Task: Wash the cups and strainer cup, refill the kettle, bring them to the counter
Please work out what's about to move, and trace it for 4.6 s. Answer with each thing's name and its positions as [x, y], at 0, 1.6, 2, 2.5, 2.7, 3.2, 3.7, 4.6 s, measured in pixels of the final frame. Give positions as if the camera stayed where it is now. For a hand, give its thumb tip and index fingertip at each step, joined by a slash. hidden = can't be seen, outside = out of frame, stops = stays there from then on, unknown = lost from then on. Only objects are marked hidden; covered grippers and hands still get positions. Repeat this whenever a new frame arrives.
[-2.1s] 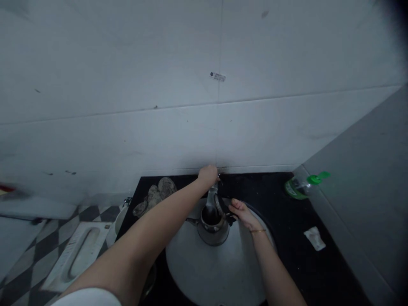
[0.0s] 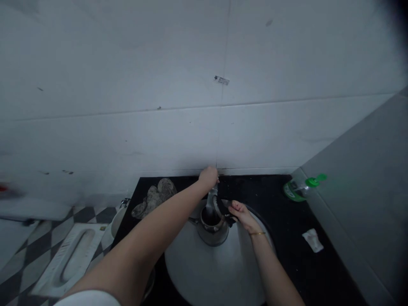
steel electric kettle: [212, 227] outside stops
glass strainer cup: hidden outside [128, 305] outside outside [188, 290] [193, 286] [197, 277]
metal lid with yellow knob: hidden [116, 299] [130, 294] outside [142, 301] [189, 279] [192, 278] [102, 292]
left hand: [219, 181]/[215, 179] outside/[92, 292] outside outside outside outside [187, 258]/[187, 253] [93, 297]/[101, 281]

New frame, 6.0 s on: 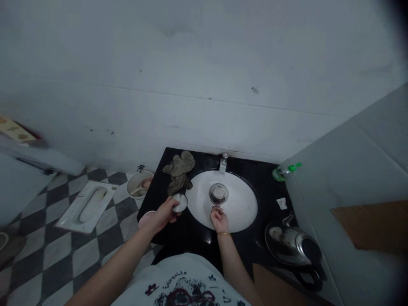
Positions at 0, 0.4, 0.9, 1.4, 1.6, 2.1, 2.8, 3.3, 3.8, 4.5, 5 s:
glass strainer cup: [219, 194] [230, 187] [249, 183] [234, 201] [239, 182] [225, 199] [218, 207] [206, 213] [178, 214] [174, 223] [177, 231]
metal lid with yellow knob: [179, 202] [181, 197] [185, 198] [185, 201] [176, 198] [164, 200] [197, 206] [201, 207] [178, 207] [174, 219] [178, 227]
white mug: [146, 221] [146, 221] [146, 221] [146, 221] [146, 221] [146, 221] [146, 221] [146, 221] [147, 229] [136, 215] [163, 188]
pink cup-shaped mug lid: [145, 220] [145, 220] [145, 220] [145, 220] [145, 220] [145, 220] [145, 220] [145, 220] [144, 226] [129, 215] [154, 205]
left hand: [181, 202]/[178, 201] [180, 186]/[184, 195] [180, 193]/[186, 195] [182, 198]/[184, 200] [172, 196]/[175, 197] [159, 202]/[160, 199] [193, 209]/[195, 202] [199, 209]/[204, 203] [144, 239]/[139, 235] [151, 220]/[152, 215] [184, 250]/[185, 207]
right hand: [219, 202]/[220, 208] [222, 200]/[229, 203] [238, 203]/[248, 203] [249, 197]/[248, 212] [257, 181]/[264, 192] [224, 199]/[235, 203] [224, 213]/[230, 218] [213, 223]/[218, 227] [182, 231]/[189, 234] [177, 240]/[186, 244] [187, 256]/[197, 258]

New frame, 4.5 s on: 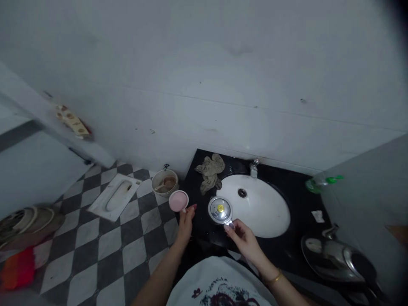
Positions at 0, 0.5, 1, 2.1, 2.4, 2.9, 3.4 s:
glass strainer cup: [220, 212] [231, 217] hidden [286, 229] [281, 226] [238, 216] [209, 208]
metal lid with yellow knob: [220, 209] [231, 213] hidden [284, 224] [279, 220] [237, 211] [208, 205]
white mug: [179, 202] [213, 178] hidden [260, 198] [256, 196] [221, 191] [195, 189]
pink cup-shaped mug lid: [178, 201] [218, 190] [325, 278] [328, 268] [358, 246] [280, 217] [224, 236]
left hand: [194, 208]/[192, 205] [237, 235]/[233, 199] unknown
right hand: [226, 226]/[231, 233] [245, 239]/[250, 245] [364, 280]/[353, 261] [326, 285]/[320, 256] [375, 261]/[331, 218] [271, 225]/[272, 205] [226, 252]/[218, 228]

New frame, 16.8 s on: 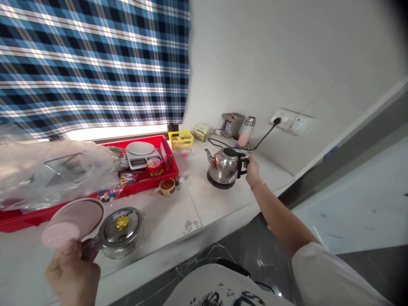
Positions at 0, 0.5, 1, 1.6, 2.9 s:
white mug: hidden [84, 213] [88, 221] [70, 244] [70, 246]
pink cup-shaped mug lid: hidden [70, 223] [69, 221] [67, 232] [68, 235]

